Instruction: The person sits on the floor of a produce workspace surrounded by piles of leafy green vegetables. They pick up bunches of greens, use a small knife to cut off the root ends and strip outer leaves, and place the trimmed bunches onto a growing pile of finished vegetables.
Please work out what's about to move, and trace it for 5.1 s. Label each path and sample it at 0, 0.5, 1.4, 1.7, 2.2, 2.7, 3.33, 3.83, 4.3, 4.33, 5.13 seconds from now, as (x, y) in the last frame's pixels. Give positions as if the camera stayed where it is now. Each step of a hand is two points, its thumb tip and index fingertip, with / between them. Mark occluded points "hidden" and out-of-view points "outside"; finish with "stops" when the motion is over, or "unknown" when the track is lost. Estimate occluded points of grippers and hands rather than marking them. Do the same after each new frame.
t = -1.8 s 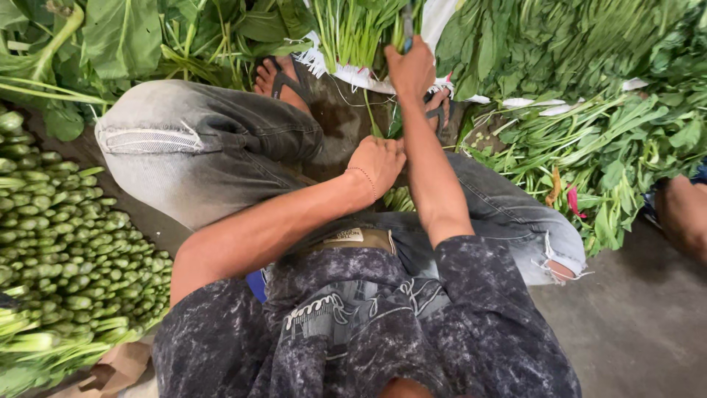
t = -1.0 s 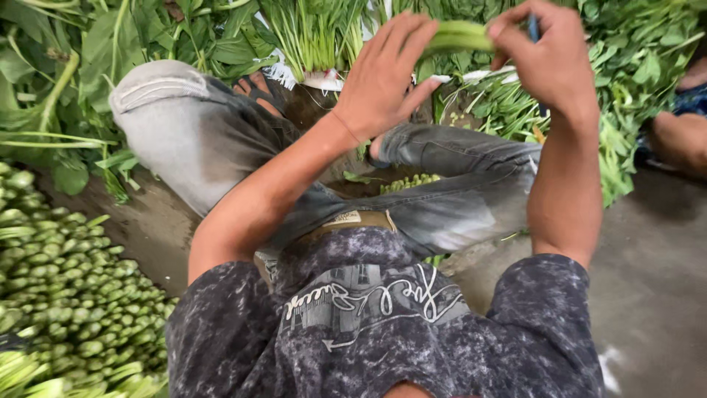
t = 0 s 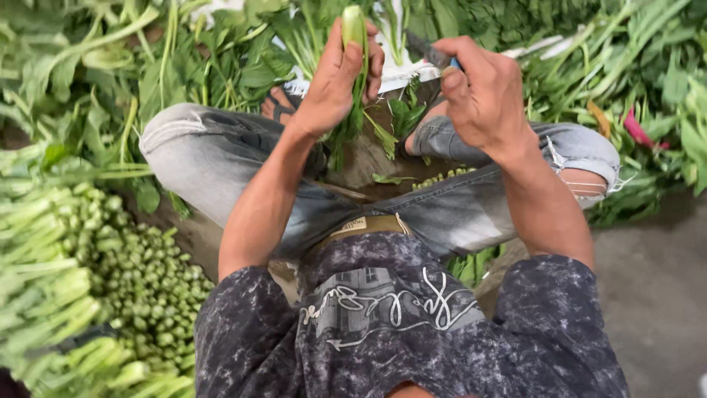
blue-handled knife: (444, 60) (448, 65) (426, 108) (424, 113) (461, 86) (449, 100) (454, 94) (461, 103) (456, 91) (460, 88) (425, 98)
leafy green stalk: (353, 72) (374, 97) (401, 96) (401, 100) (393, 95) (411, 101) (355, 61) (324, 61) (320, 53) (327, 54) (386, 92)
left hand: (352, 45)/(373, 36) (386, 57)/(413, 62) (400, 108)/(405, 84) (398, 113)/(404, 90) (402, 110)/(399, 85) (415, 142)/(412, 90) (316, 21)/(356, 28) (252, 15)/(264, 19) (277, 14)/(297, 9) (277, 14)/(297, 9) (387, 84)/(387, 76)
right hand: (442, 72)/(442, 50) (443, 73)/(446, 65) (407, 120)/(424, 95) (406, 127)/(424, 102) (450, 92)/(456, 86) (407, 112)/(424, 88) (420, 110)/(435, 102) (431, 123)/(442, 113) (427, 108)/(436, 92) (427, 101)/(436, 85) (386, 100)/(403, 85)

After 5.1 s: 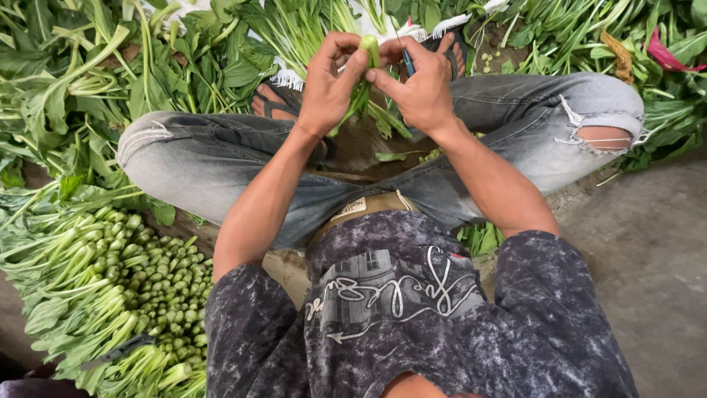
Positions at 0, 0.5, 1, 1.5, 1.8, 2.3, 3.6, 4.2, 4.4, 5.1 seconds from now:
blue-handled knife: (408, 62) (412, 59) (423, 64) (416, 54) (386, 68) (386, 71) (391, 93) (382, 97) (381, 99) (407, 55)
leafy green stalk: (366, 64) (374, 54) (376, 69) (340, 71) (355, 79) (360, 76) (357, 94) (358, 92) (359, 93) (360, 103)
left hand: (365, 55)/(364, 46) (371, 62)/(372, 41) (369, 66)/(383, 65) (339, 37)/(361, 44) (356, 64)/(368, 59) (363, 72)/(372, 63) (358, 88)/(367, 96) (352, 85)/(361, 101) (352, 87)/(361, 100) (352, 100)/(365, 111)
right hand: (367, 72)/(382, 52) (382, 69)/(391, 38) (403, 83)/(402, 62) (391, 67)/(404, 37) (367, 75)/(381, 56) (362, 78)/(382, 57) (372, 95)/(380, 70) (374, 111)/(372, 77) (369, 113)/(372, 78) (399, 58)/(404, 50)

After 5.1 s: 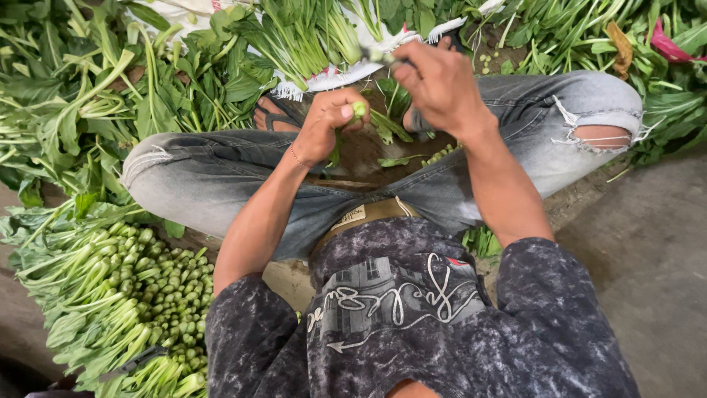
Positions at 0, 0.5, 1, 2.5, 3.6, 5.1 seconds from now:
blue-handled knife: (400, 62) (459, 85) hidden hidden outside (408, 60)
leafy green stalk: (357, 112) (407, 99) hidden hidden hidden hidden
leafy green stalk: hidden hidden hidden hidden outside (360, 81)
left hand: (348, 109)/(362, 119) (368, 122)/(382, 124) (358, 123)/(357, 113) (386, 159)/(377, 137) (372, 68)/(350, 23) (365, 87)/(369, 73)
right hand: (392, 65)/(397, 57) (436, 92)/(442, 70) (691, 272)/(703, 273) unknown

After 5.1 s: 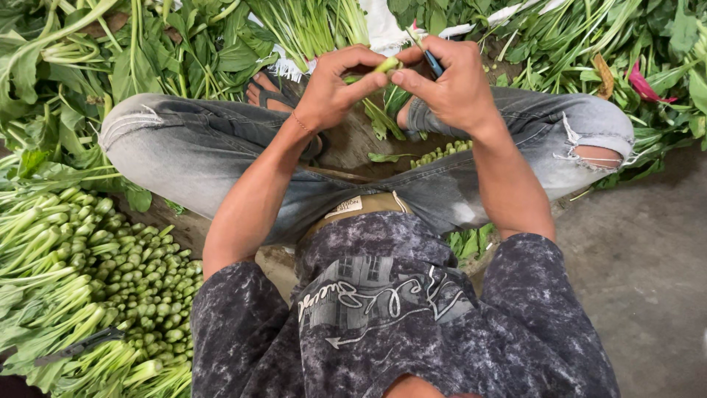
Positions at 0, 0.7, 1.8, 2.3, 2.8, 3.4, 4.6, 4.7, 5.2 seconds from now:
blue-handled knife: (431, 60) (405, 92) (412, 65) (421, 56) (454, 148) (474, 201) (572, 134) (589, 123) (586, 104)
leafy green stalk: (378, 72) (354, 42) (370, 70) (371, 101) (429, 165) (464, 205) hidden hidden hidden
left hand: (381, 79)/(386, 65) (342, 33)/(359, 34) (365, 65)/(373, 80) (381, 71)/(396, 82) (358, 89)/(362, 84) (326, 75)/(324, 74) (329, 86)/(328, 78) (333, 88)/(337, 76) (364, 47)/(369, 33)
right hand: (397, 76)/(405, 63) (381, 112)/(396, 85) (395, 68)/(412, 64) (397, 63)/(397, 53) (644, 214)/(655, 211) (462, 204)/(470, 200) unknown

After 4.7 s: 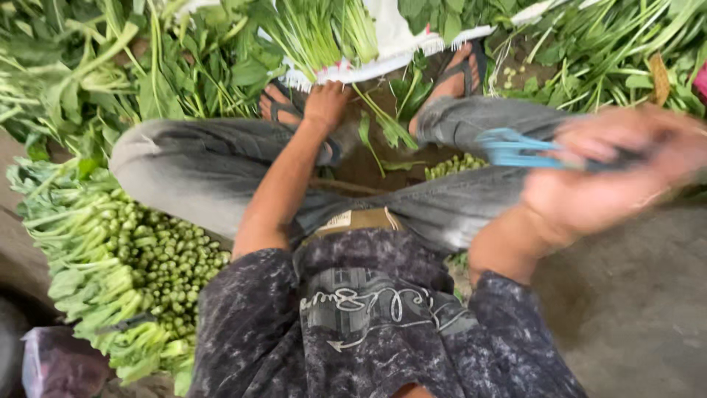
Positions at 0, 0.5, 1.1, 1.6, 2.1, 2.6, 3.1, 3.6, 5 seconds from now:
blue-handled knife: (602, 158) (591, 143) (585, 112) (540, 82) (474, 66) (385, 38) (441, 18) (485, 65) (396, 110)
thick leafy green stalk: hidden (352, 13) (312, 0) (335, 3) (326, 22) (330, 22) outside (266, 28) (344, 93)
slender leafy green stalk: hidden hidden hidden hidden hidden (359, 33) outside (417, 43) (369, 72)
left hand: (346, 95)/(350, 82) (378, 52)/(384, 36) (300, 28)/outside (302, 13)/outside (310, 30)/outside (320, 32)/outside outside outside (371, 96)/(367, 70)
right hand: (672, 166)/(640, 170) (600, 131)/(567, 129) (593, 96)/(564, 89) (538, 64)/(512, 57) (446, 69)/(453, 58) outside/(367, 2) (413, 3)/outside (496, 32)/(452, 26) (375, 129)/(396, 99)

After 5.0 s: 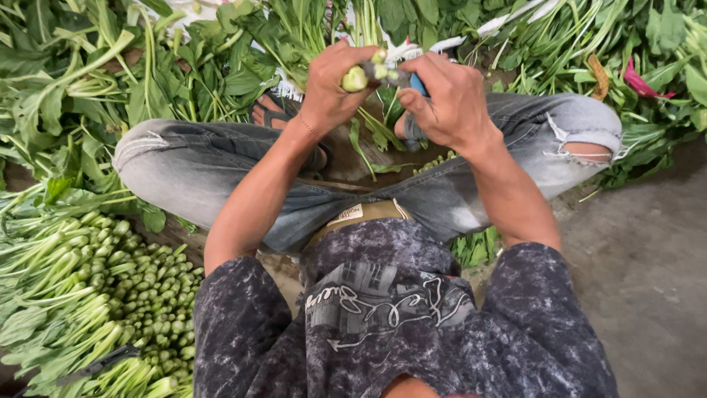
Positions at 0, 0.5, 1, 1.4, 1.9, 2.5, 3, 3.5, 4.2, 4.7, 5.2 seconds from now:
blue-handled knife: (413, 81) (416, 107) (413, 107) (413, 110) (454, 80) (410, 84) (403, 75) (422, 61) (533, 19) (430, 48) (436, 39)
thick leafy green stalk: (355, 78) (360, 99) (359, 103) (360, 106) (367, 119) (368, 82) (374, 80) (382, 63) (446, 36) (398, 53) (399, 59)
slender leafy green stalk: (379, 57) (390, 95) (390, 99) (392, 102) (396, 118) (384, 71) (371, 64) (356, 68) (263, 17) (351, 74) (345, 77)
left hand: (379, 80)/(378, 55) (377, 110)/(395, 92) (370, 116)/(395, 99) (368, 119)/(395, 101) (399, 136)/(400, 120) (387, 95)/(382, 75) (381, 102)/(379, 52) (380, 94)/(368, 43) outside/(283, 14) (368, 86)/(361, 67) (362, 84)/(356, 64)
right hand: (398, 96)/(408, 76) (399, 122)/(415, 97) (394, 124)/(420, 103) (393, 125)/(424, 105) (457, 84)/(451, 91) (380, 99)/(395, 62) (367, 93)/(380, 68) (383, 74)/(400, 51) (524, 10)/outside (398, 53)/(410, 28) (406, 42)/(413, 24)

